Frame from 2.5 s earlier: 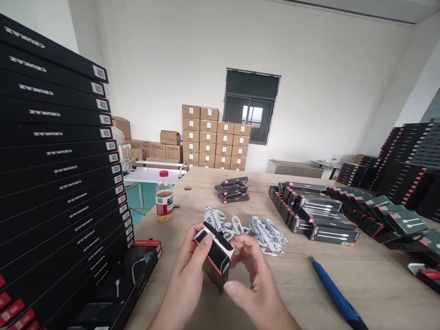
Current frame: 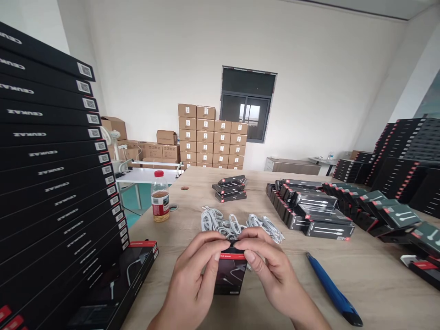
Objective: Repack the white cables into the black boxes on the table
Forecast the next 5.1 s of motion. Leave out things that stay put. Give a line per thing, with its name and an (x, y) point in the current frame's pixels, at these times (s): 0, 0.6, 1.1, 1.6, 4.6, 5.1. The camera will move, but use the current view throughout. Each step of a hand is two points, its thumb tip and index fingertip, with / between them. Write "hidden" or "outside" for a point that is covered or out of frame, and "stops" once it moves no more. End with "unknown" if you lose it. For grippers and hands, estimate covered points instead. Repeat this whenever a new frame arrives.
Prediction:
black and red cable box: (230, 270) (228, 268) (228, 270) (230, 270) (103, 296) (107, 286)
left hand: (216, 256)/(231, 248) (218, 255)/(228, 248) (214, 251)/(227, 249) (216, 257)/(228, 251) (226, 271)/(235, 260) (230, 263)/(230, 268)
right hand: (247, 253)/(233, 248) (241, 251)/(238, 248) (244, 252)/(236, 249) (239, 254)/(234, 251) outside/(96, 293) (213, 197)/(215, 200)

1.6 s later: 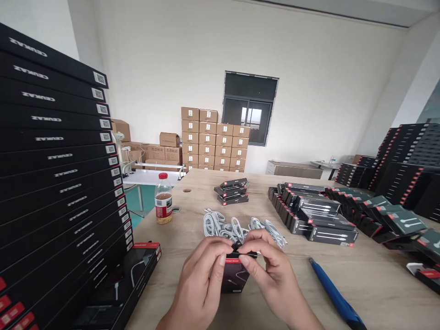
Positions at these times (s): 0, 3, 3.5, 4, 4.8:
black and red cable box: (234, 272) (109, 295) (113, 284) stops
shrink-wrapped black and red cable box: hidden hidden (229, 202) (247, 205) (234, 267)
left hand: (221, 259)/(233, 253) (229, 274)/(238, 263) (233, 265)/(233, 271) (228, 251)/(226, 265) (230, 264)/(234, 249)
right hand: (244, 256)/(239, 253) outside/(104, 291) (216, 199)/(217, 202) (249, 211)/(253, 204) (322, 281)/(323, 273)

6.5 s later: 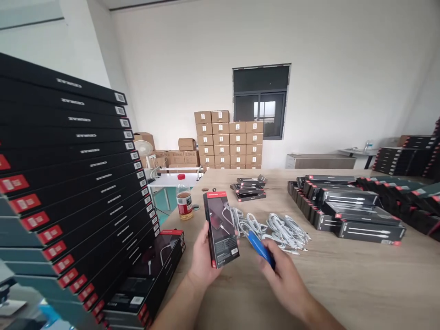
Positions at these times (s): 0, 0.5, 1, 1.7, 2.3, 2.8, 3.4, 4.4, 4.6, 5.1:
shrink-wrapped black and red cable box: (221, 228) (225, 228) (229, 233) (239, 245) (226, 234) (228, 236) (235, 245) (233, 233) (230, 231) (235, 236)
blue utility knife: (261, 249) (251, 258) (251, 262) (267, 241) (258, 255) (255, 258) (260, 252) (259, 248) (256, 255) (264, 268)
left hand: (212, 220)/(227, 220) (215, 220)/(233, 221) (219, 223)/(234, 226) (230, 226)/(245, 232) (218, 222)/(236, 228) (220, 227)/(236, 231) (228, 229)/(242, 235) (227, 225)/(237, 223) (233, 236)/(234, 220) (247, 255)/(249, 236)
right hand: (258, 254)/(258, 255) (253, 266)/(248, 257) (251, 268)/(249, 265) (263, 248)/(262, 242) (260, 259)/(254, 247) (258, 263)/(250, 251) (259, 257)/(253, 244) (258, 256)/(255, 246) (255, 265)/(253, 261) (256, 252)/(258, 257)

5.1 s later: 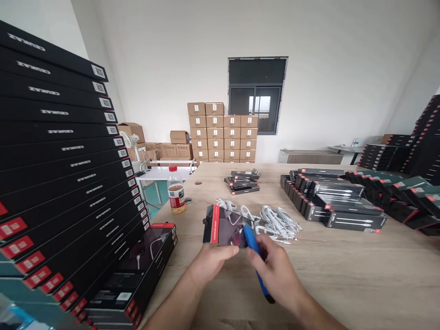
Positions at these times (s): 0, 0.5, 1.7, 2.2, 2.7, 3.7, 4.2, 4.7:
shrink-wrapped black and red cable box: (228, 229) (220, 218) (232, 238) (247, 258) (251, 260) (233, 224) (235, 264) (238, 240)
blue utility knife: (256, 259) (260, 241) (260, 236) (263, 235) (298, 220) (274, 236) (281, 228) (269, 243)
left hand: (240, 247)/(242, 228) (228, 231)/(225, 209) (226, 228)/(235, 228) (244, 235)/(255, 253) (247, 237)/(261, 260) (240, 239)/(235, 219) (239, 232)/(261, 243) (231, 230)/(238, 225)
right hand: (249, 244)/(251, 249) (256, 243)/(256, 243) (258, 244)/(257, 241) (257, 240)/(258, 240) (290, 211)/(292, 212) (268, 221)/(265, 228) (273, 226)/(269, 222) (257, 237)/(258, 240)

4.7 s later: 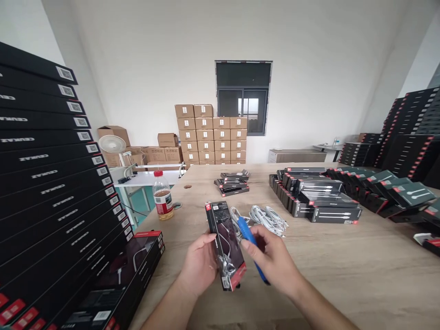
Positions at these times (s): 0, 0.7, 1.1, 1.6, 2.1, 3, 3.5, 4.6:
shrink-wrapped black and red cable box: (225, 245) (244, 270) (236, 269) (227, 274) (236, 243) (221, 238) (224, 243) (205, 228)
blue utility knife: (252, 246) (259, 240) (293, 235) (314, 253) (339, 273) stops
left hand: (219, 235)/(226, 229) (238, 237)/(246, 231) (226, 227)/(248, 242) (226, 232)/(246, 247) (222, 235)/(239, 242) (221, 225)/(233, 229) (225, 226)/(234, 237) (202, 216)/(221, 218)
right hand: (244, 240)/(246, 243) (254, 223)/(256, 228) (282, 225)/(290, 231) (256, 225)/(259, 215) (258, 216)/(256, 229) (233, 253)/(235, 259) (225, 261)/(233, 272) (233, 241)/(227, 263)

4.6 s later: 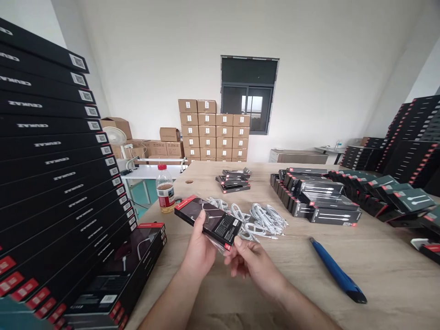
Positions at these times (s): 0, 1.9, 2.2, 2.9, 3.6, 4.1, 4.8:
shrink-wrapped black and red cable box: (208, 222) (234, 249) (235, 251) (242, 229) (232, 223) (236, 226) (231, 221)
left hand: (205, 210)/(224, 213) (226, 233)/(244, 228) (231, 241)/(244, 237) (244, 236)/(245, 238) (236, 228)/(236, 226) (240, 232)/(238, 227) (236, 230)/(233, 223)
right hand: (236, 235)/(228, 256) (230, 248)/(227, 253) (231, 244)/(227, 253) (245, 229)/(241, 234) (244, 230)/(248, 240) (246, 243)/(255, 245) (236, 244)/(247, 265)

